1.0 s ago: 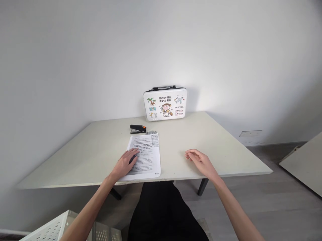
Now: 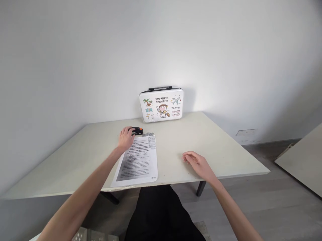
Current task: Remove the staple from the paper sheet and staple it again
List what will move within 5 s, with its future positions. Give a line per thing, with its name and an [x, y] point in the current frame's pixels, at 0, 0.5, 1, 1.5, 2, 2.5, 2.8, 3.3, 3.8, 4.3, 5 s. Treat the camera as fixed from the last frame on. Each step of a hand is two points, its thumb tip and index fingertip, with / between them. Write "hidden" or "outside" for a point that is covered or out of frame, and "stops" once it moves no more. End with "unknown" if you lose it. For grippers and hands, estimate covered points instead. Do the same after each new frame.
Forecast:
black stapler with orange button: [135, 131] [134, 129] [166, 146] [180, 159] stops
left hand: [134, 135]/[136, 131] [135, 128]/[132, 128] [163, 146]/[161, 142] [180, 161]/[176, 154] [172, 162]/[168, 162] [163, 163]/[161, 162] [160, 164]/[159, 162] [145, 152]/[144, 146] [144, 136]/[143, 133] [147, 134]/[144, 135] [140, 135]/[142, 137]

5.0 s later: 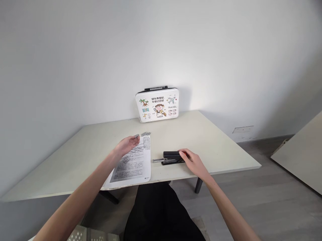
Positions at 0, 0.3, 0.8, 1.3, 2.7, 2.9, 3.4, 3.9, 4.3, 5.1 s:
printed paper sheet: [131, 160] [131, 160] [131, 160] [131, 160] [131, 160] [131, 160] [131, 160] [131, 160] [136, 167] [141, 175]
small strip of staples: [136, 137] [140, 138] [155, 159] [155, 160] hidden hidden hidden hidden hidden hidden
left hand: [137, 135]/[138, 137] [141, 138]/[143, 139] [157, 160]/[158, 159] [158, 161]/[160, 160] [161, 161]/[156, 161] [165, 165]/[161, 161] [167, 164]/[165, 162] [143, 191]/[147, 166] [141, 193]/[150, 178] [157, 189]/[161, 166]
right hand: [181, 152]/[178, 154] [181, 152]/[178, 155] [181, 152]/[179, 155] [182, 153]/[180, 155] [179, 158]/[179, 156] [179, 158]/[179, 156] [179, 159]/[180, 157] [179, 159]/[180, 157] [178, 160]/[179, 157] [177, 156]/[177, 156]

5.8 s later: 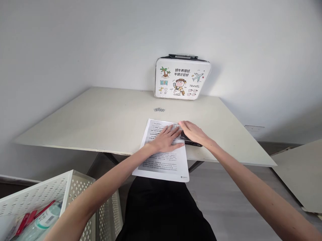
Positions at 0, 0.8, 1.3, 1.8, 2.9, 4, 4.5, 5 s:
black stapler with orange button: [190, 138] [190, 138] [190, 139] [190, 139] [190, 137] [193, 135] [192, 136] [197, 132]
printed paper sheet: [164, 148] [165, 149] [165, 149] [165, 148] [160, 148] [147, 145] [144, 138] [162, 138]
left hand: [184, 145]/[183, 130] [187, 146]/[184, 129] [187, 146]/[185, 130] [187, 146]/[185, 130] [179, 143]/[177, 129] [142, 135]/[144, 121] [138, 129]/[140, 117] [150, 144]/[154, 125]
right hand: [181, 122]/[179, 128] [179, 124]/[176, 128] [178, 125]/[176, 129] [179, 127]/[176, 130] [189, 126]/[183, 130] [194, 137]/[195, 136] [193, 137]/[194, 136] [198, 133]/[200, 134]

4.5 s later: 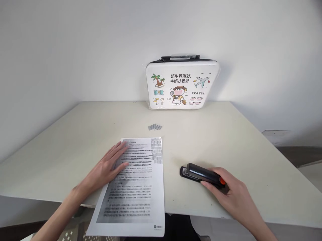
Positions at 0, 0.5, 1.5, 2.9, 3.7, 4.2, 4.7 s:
black stapler with orange button: [203, 176] [212, 175] [200, 133] [178, 137] [176, 139] [176, 138] [172, 142]
printed paper sheet: [134, 181] [158, 180] [231, 158] stops
left hand: [126, 166]/[128, 146] [141, 192]/[146, 164] [170, 137]/[174, 141] [161, 135]/[161, 131] [149, 132]/[154, 129] [149, 125]/[153, 127] [151, 130]/[157, 131]
right hand: [204, 181]/[207, 176] [214, 180]/[217, 178] [202, 139]/[206, 138] [177, 139]/[179, 136] [185, 131]/[180, 132] [175, 141]/[177, 137] [177, 144]/[169, 147]

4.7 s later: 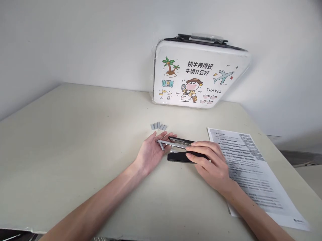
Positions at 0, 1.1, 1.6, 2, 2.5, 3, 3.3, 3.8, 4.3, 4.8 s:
black stapler with orange button: [186, 151] [195, 135] [146, 123] [158, 114] stops
left hand: [158, 132]/[166, 134] [180, 151]/[182, 150] [175, 152]/[168, 155] [174, 151]/[172, 153] [175, 149]/[173, 152] [176, 148]/[174, 152] [175, 148]/[175, 152] [176, 148]/[174, 152] [177, 146]/[172, 151] [177, 144]/[174, 149]
right hand: [194, 155]/[186, 160] [192, 139]/[199, 135] [143, 126]/[149, 119] [156, 116]/[159, 109] [159, 127]/[157, 123] [159, 133]/[158, 135] [167, 138]/[166, 142] [164, 137]/[165, 137] [169, 136]/[169, 137] [171, 136]/[169, 136]

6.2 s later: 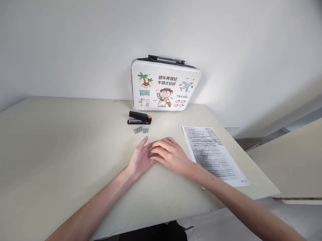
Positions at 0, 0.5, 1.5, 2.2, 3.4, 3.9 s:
black stapler with orange button: [139, 118] [139, 118] [139, 118] [139, 118] [140, 116] [163, 129]
printed paper sheet: [210, 154] [210, 154] [205, 151] [175, 182] [135, 189] [135, 189]
small strip of staples: [194, 140] [224, 131] [229, 135] stops
left hand: [149, 138]/[160, 143] [152, 138]/[160, 142] [159, 142]/[158, 144] [159, 193]/[162, 170] [144, 117]/[137, 113] [163, 130]/[157, 125]
right hand: [153, 154]/[152, 155] [224, 131]/[224, 131] [224, 161]/[220, 151] [210, 176]/[203, 164] [210, 176]/[203, 174] [213, 177]/[205, 174]

